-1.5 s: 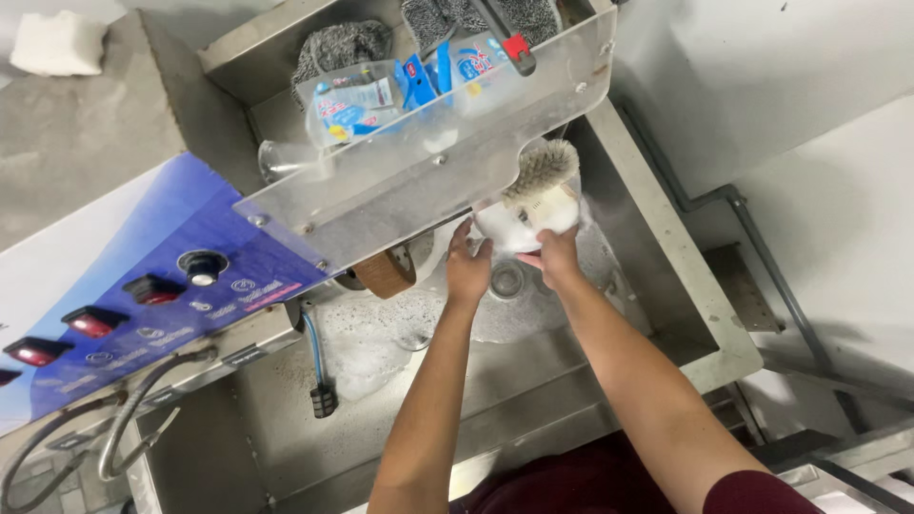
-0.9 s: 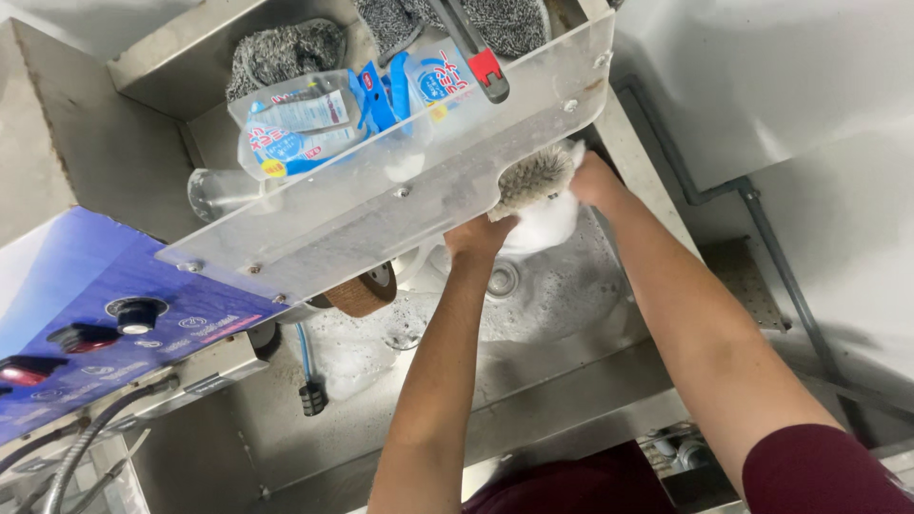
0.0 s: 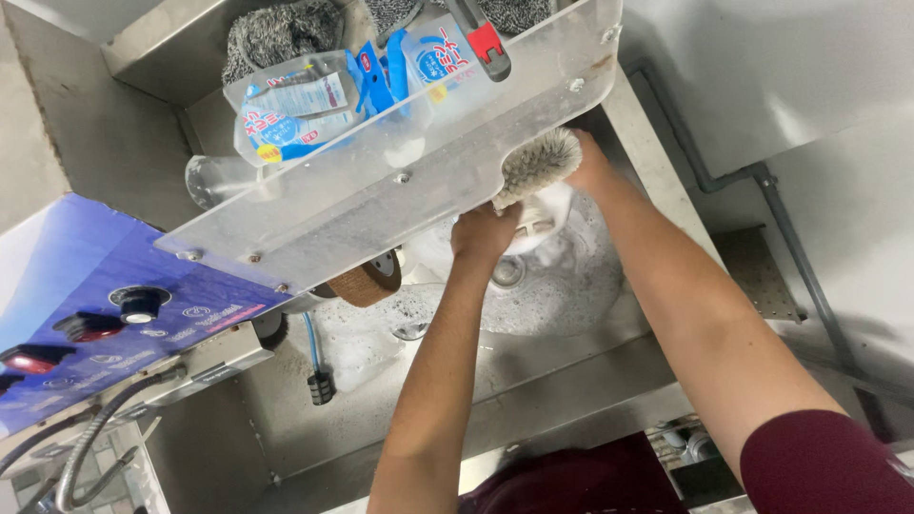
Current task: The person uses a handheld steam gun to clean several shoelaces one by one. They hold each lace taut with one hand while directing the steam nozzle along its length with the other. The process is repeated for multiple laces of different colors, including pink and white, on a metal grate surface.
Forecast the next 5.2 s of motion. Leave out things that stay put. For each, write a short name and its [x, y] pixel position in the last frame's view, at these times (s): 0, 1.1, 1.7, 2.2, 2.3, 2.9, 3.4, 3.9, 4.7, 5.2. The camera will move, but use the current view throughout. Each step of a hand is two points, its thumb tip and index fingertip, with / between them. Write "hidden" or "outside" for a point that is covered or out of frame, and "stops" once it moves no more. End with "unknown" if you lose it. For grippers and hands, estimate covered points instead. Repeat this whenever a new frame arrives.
translucent plastic bucket: [533, 211] [521, 178] [498, 165] [392, 185] [392, 185] [392, 185] [392, 185] hidden hidden hidden
left hand: [523, 201]/[488, 192] [485, 200]/[481, 185] [465, 275]/[456, 259] [417, 333]/[411, 324] [403, 354]/[398, 346] [371, 406]/[375, 403] [443, 323]/[451, 310] [593, 420]/[600, 418] outside outside
right hand: [542, 164]/[540, 147] [546, 111]/[550, 93] [552, 54]/[548, 46] [502, 82]/[499, 73] [456, 30]/[444, 20] [318, 197]/[310, 209] [627, 380]/[626, 373] [601, 479]/[607, 469] outside outside

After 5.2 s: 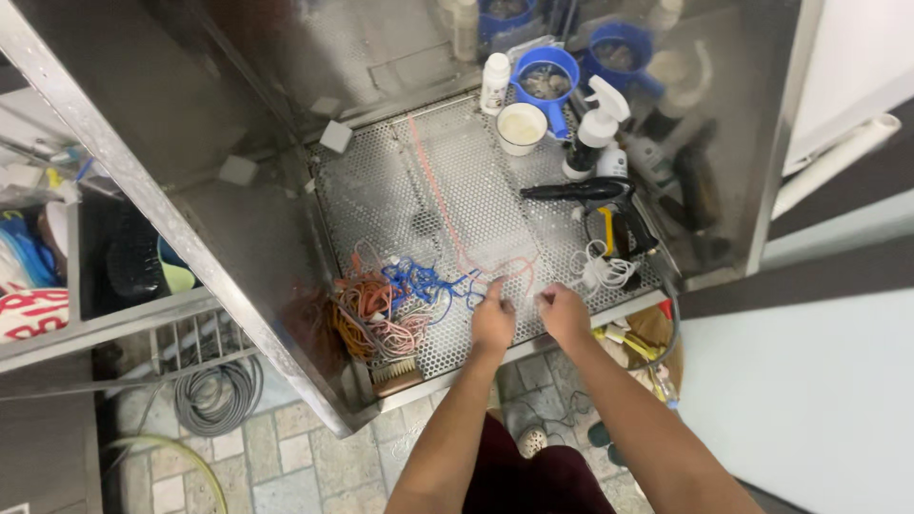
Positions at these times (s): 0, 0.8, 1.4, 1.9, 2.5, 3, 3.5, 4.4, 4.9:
pink shoelace: [454, 236] [482, 252] [485, 254] [488, 265] [486, 258] [474, 266] [481, 247] stops
black steam gun with yellow trigger: [600, 197] [600, 197] [600, 197] [600, 197] [600, 197] [606, 223] [714, 397] [684, 482] [662, 427]
left hand: [507, 306]/[506, 284] [520, 315]/[508, 310] [538, 338]/[543, 334] [539, 347]/[537, 345] [549, 375]/[553, 374] [532, 395]/[532, 391] [546, 373]/[549, 370] stops
right hand: [536, 297]/[545, 296] [577, 316]/[582, 313] [556, 335]/[552, 334] [552, 359]/[552, 357] [554, 346]/[553, 340] [619, 257]/[625, 245] [736, 435]/[705, 438] outside [669, 462]/[657, 469]

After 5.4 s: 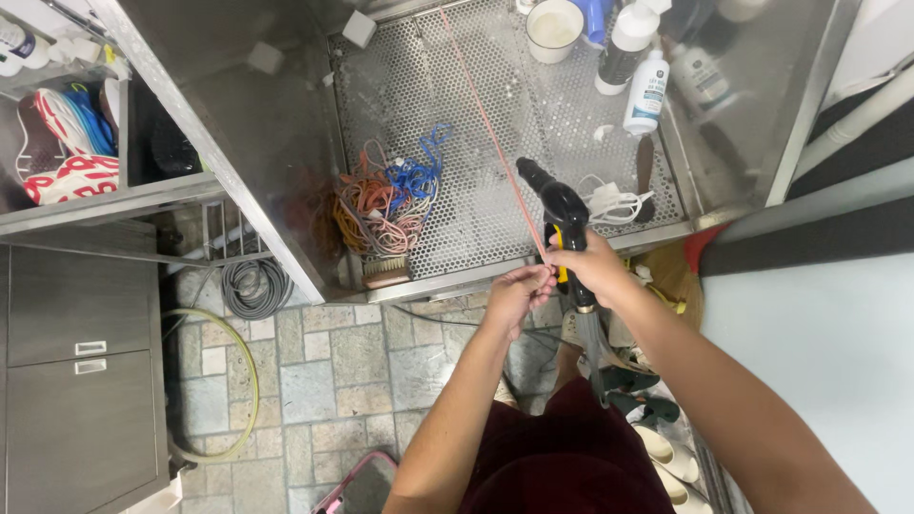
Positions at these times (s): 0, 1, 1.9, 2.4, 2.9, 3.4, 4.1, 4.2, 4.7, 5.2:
pink shoelace: [497, 143] [466, 151] [478, 142] [474, 137] [467, 137] [460, 132] [449, 111] [449, 111] [449, 113] [460, 114]
black steam gun with yellow trigger: [564, 211] [622, 286] [591, 242] [584, 224] [537, 150] [497, 105] [540, 86] [548, 96] [545, 119] [535, 115]
left hand: [544, 271]/[551, 271] [491, 267]/[493, 266] [515, 263]/[513, 269] [508, 262]/[507, 270] [498, 256]/[497, 265] [488, 257]/[487, 264] [473, 240]/[467, 229] [478, 226]/[470, 225] [467, 205]/[464, 207] [493, 219]/[495, 220]
right hand: [549, 257]/[554, 244] [616, 314]/[617, 333] [585, 273]/[600, 294] [575, 258]/[596, 277] [536, 184]/[553, 207] [504, 136]/[522, 160] [550, 129]/[551, 147] [561, 148]/[562, 164] [557, 180]/[565, 200] [549, 180]/[558, 199]

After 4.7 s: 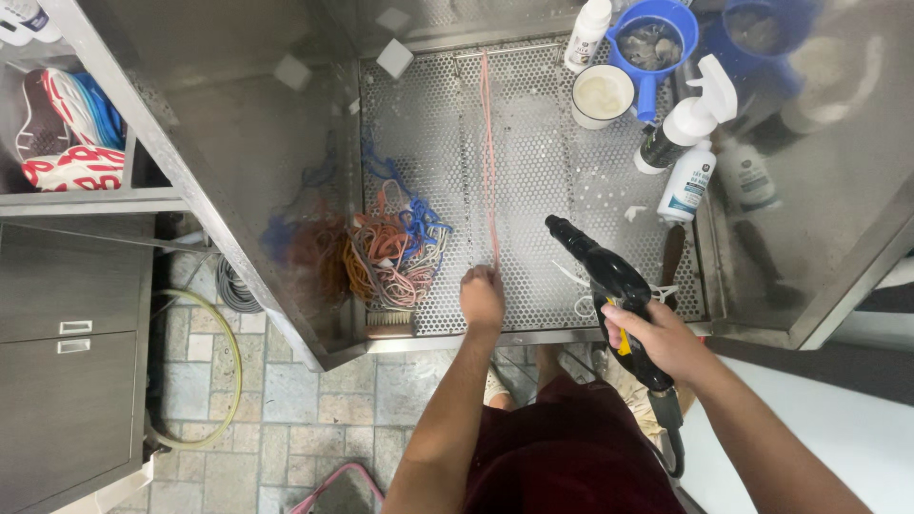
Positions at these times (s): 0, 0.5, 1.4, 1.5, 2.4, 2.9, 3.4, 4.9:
pink shoelace: [490, 171] [500, 170] [502, 170] [500, 169] [501, 170] [498, 167] [484, 139] [491, 144]
black steam gun with yellow trigger: [615, 280] [607, 283] [570, 191] [563, 165] [551, 91] [549, 72] [612, 157] [606, 184]
left hand: [495, 272]/[491, 273] [520, 288]/[522, 288] [527, 295]/[523, 298] [527, 295]/[523, 296] [527, 294]/[521, 294] [526, 293]/[521, 292] [497, 246]/[474, 229] [500, 258]/[499, 258]
right hand: [608, 310]/[612, 331] [600, 315]/[607, 334] [557, 215]/[569, 237] [550, 188]/[563, 211] [539, 108]/[550, 129] [536, 89]/[548, 112] [602, 185]/[598, 199] [595, 213]/[600, 233]

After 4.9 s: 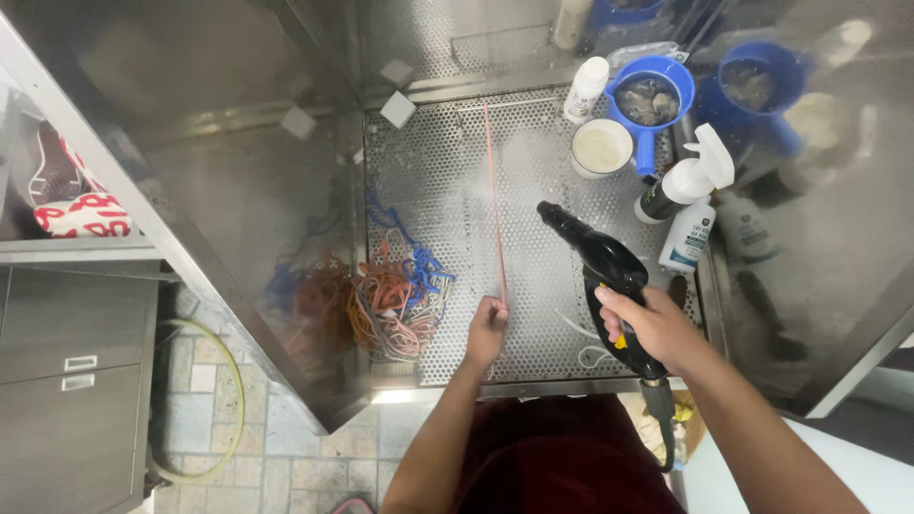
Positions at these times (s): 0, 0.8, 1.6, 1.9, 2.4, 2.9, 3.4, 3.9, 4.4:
pink shoelace: [496, 207] [482, 198] [479, 199] [483, 202] [486, 206] [476, 199] [487, 188] [493, 190] [486, 192]
black steam gun with yellow trigger: [611, 264] [556, 172] [545, 166] [525, 150] [518, 127] [593, 197] [628, 238] [618, 227] [612, 236]
left hand: [504, 311]/[503, 311] [498, 302]/[497, 301] [502, 308]/[503, 314] [506, 312]/[512, 305] [505, 321]/[516, 309] [497, 318]/[495, 304] [515, 252]/[488, 234] [495, 251]/[491, 246] [483, 238]/[482, 240]
right hand: [600, 294]/[606, 312] [540, 199]/[547, 219] [531, 185]/[542, 207] [508, 166]/[526, 188] [502, 146]/[519, 167] [582, 224]/[580, 234] [617, 266]/[616, 275] [606, 256]/[608, 275] [600, 265]/[607, 288]

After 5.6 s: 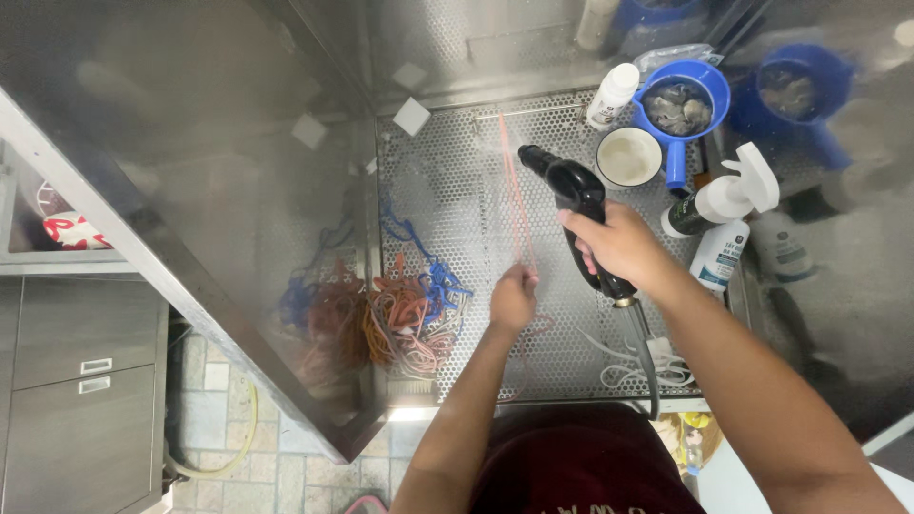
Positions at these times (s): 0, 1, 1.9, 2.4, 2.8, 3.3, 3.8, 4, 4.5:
pink shoelace: [518, 211] [520, 213] [517, 215] [510, 216] [502, 218] [518, 240] [583, 259] [555, 245] [549, 279]
black steam gun with yellow trigger: [578, 190] [575, 173] [575, 179] [612, 294] [666, 280] [662, 286] [677, 288] [715, 320] [776, 391]
left hand: [534, 279]/[529, 278] [534, 278]/[532, 277] [531, 278]/[529, 278] [524, 275]/[526, 277] [487, 283]/[502, 284] [505, 336]/[506, 331] [596, 342]/[597, 335] [545, 281]/[548, 277] [562, 307]/[566, 293]
right hand: [563, 217]/[579, 239] [562, 196]/[573, 213] [562, 205]/[573, 220] [601, 328]/[619, 346] [651, 312]/[654, 332] [655, 317]/[658, 333] [678, 333]/[680, 323] [704, 364]/[697, 355] [744, 428]/[741, 415]

